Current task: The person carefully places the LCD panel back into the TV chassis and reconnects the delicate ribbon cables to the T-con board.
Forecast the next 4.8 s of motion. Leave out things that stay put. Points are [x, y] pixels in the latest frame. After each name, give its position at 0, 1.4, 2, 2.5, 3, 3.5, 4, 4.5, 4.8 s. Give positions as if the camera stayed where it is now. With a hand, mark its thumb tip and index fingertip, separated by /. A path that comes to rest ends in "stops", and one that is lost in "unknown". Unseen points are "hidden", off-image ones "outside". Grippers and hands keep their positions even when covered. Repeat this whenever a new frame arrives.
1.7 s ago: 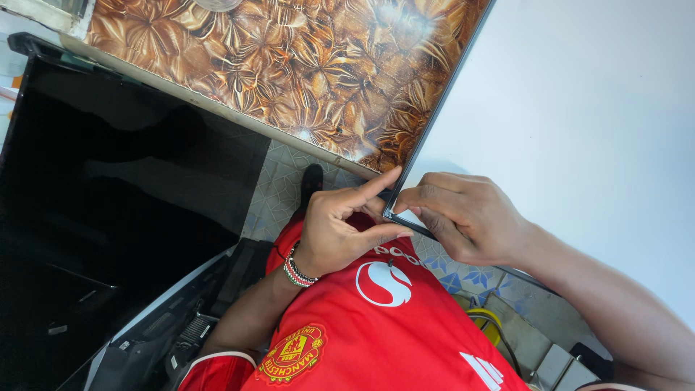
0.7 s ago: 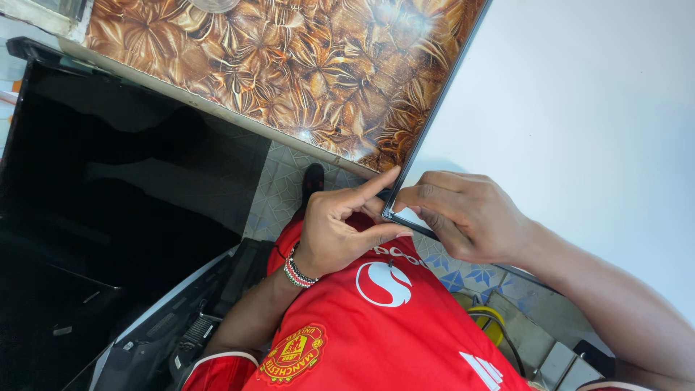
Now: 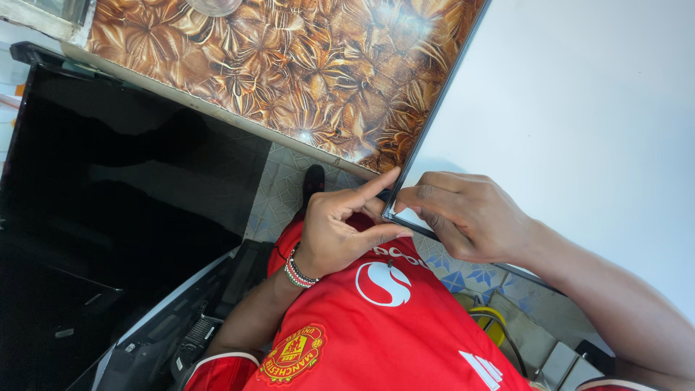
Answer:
small red-handled blade: hidden [406, 211] [419, 213] [413, 209] [396, 194] [427, 192] [407, 188] [429, 194] [417, 203]
left hand: [401, 237]/[396, 180] [400, 238]/[392, 180] [401, 237]/[393, 178] [400, 238]/[393, 178] [392, 261]/[392, 183] [404, 245]/[401, 219] [370, 235]/[350, 215] [388, 219]/[403, 209] [402, 270]/[386, 227]
right hand: [419, 207]/[394, 209] [419, 209]/[398, 218] [434, 212]/[406, 218] [413, 231]/[392, 226] [407, 231]/[410, 215] [423, 230]/[417, 213] [402, 226]/[408, 214] [428, 227]/[419, 219] [414, 255]/[402, 234]

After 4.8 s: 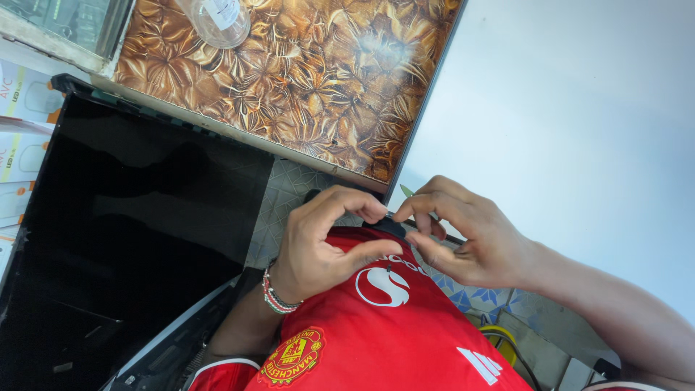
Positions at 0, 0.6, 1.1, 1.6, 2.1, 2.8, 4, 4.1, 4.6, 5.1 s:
small red-handled blade: [409, 193] [422, 185] [412, 206] [406, 212] [407, 214] [407, 211] [393, 195] [390, 194] [400, 195] [396, 195]
left hand: [400, 252]/[384, 214] [356, 218]/[367, 222] [380, 233]/[381, 203] [391, 228]/[391, 203] [389, 226]/[391, 204] [391, 225]/[393, 204] [389, 227]/[394, 205] [384, 226]/[394, 205] stops
right hand: [410, 241]/[398, 223] [429, 218]/[416, 216] [420, 212]/[406, 198] [404, 210]/[389, 212] [408, 210]/[395, 218] [407, 209]/[391, 215] [404, 225]/[397, 217] [397, 230]/[398, 218] [405, 228]/[410, 219] [404, 227]/[398, 218]

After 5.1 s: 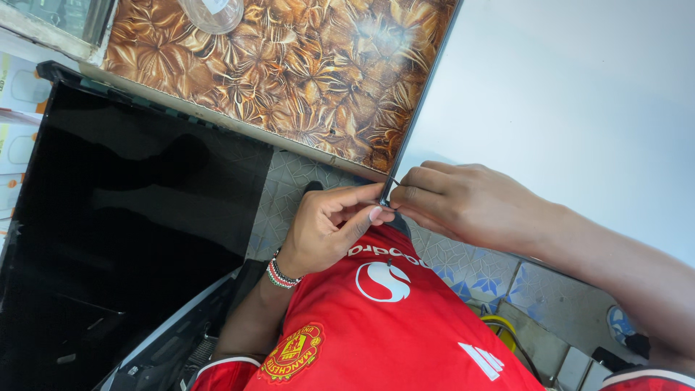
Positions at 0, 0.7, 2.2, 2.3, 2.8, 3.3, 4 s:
small red-handled blade: [396, 182] [409, 180] [407, 204] [405, 203] [409, 209] stops
left hand: [380, 216]/[391, 192] [379, 222]/[390, 191] [396, 228]/[388, 177] stops
right hand: [404, 216]/[398, 206] [413, 215]/[416, 204] [424, 210]/[408, 208] [419, 206]/[405, 205] [437, 206]/[403, 206] [428, 205]/[404, 205] [438, 206]/[403, 207]

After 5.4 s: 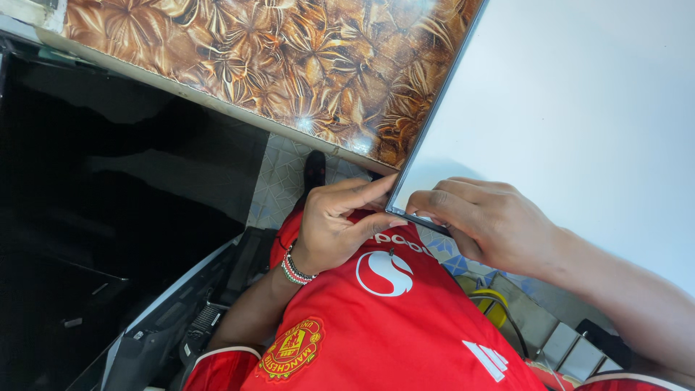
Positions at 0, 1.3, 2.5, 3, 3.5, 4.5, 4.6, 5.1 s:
clear plastic bottle with blue label: outside outside outside outside outside [232, 15] [244, 80] [481, 294]
small red-handled blade: [420, 216] [421, 217] [412, 201] [408, 190] [464, 236] [470, 338] [501, 346] hidden
left hand: [400, 228]/[394, 183] [400, 229]/[396, 183] [400, 228]/[397, 181] [398, 226]/[397, 180] [396, 228]/[381, 162] [249, 5]/outside [256, 56]/[264, 38] [393, 159]/[386, 118]
right hand: [452, 214]/[413, 214] [452, 217]/[413, 216] [432, 239]/[407, 217] [412, 220]/[420, 218] [485, 281]/[471, 274] [430, 335]/[445, 332] [454, 323]/[477, 312] outside/[515, 269]

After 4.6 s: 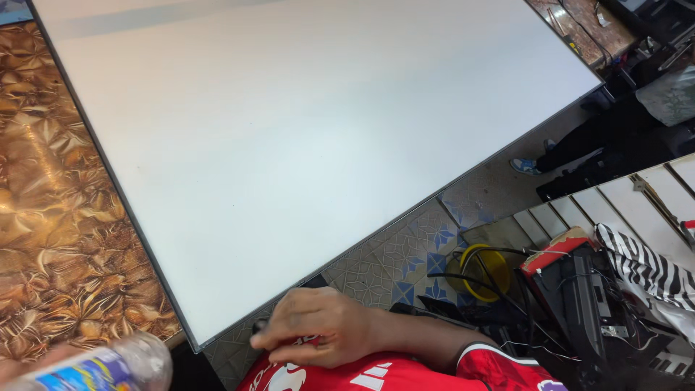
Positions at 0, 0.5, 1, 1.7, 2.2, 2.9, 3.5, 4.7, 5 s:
clear plastic bottle with blue label: [92, 371] [210, 349] [284, 222] [232, 241] [232, 238] [220, 238] [217, 236] outside outside
small red-handled blade: [309, 340] hidden hidden [198, 276] [203, 272] [190, 274] [187, 276] hidden hidden
left hand: [83, 348]/[81, 330] [160, 322]/[161, 297] [244, 353]/[190, 301] [180, 368]/[179, 316] [96, 365]/[113, 342] [101, 366]/[120, 344] [103, 365]/[122, 343] [99, 368]/[119, 345] [95, 368]/[115, 347]
right hand: [270, 364]/[257, 348] outside/[206, 319] [273, 250]/[247, 236] [207, 270]/[201, 274] [217, 264]/[200, 272] [199, 267]/[191, 271] [198, 272]/[185, 275] outside [22, 375]/outside

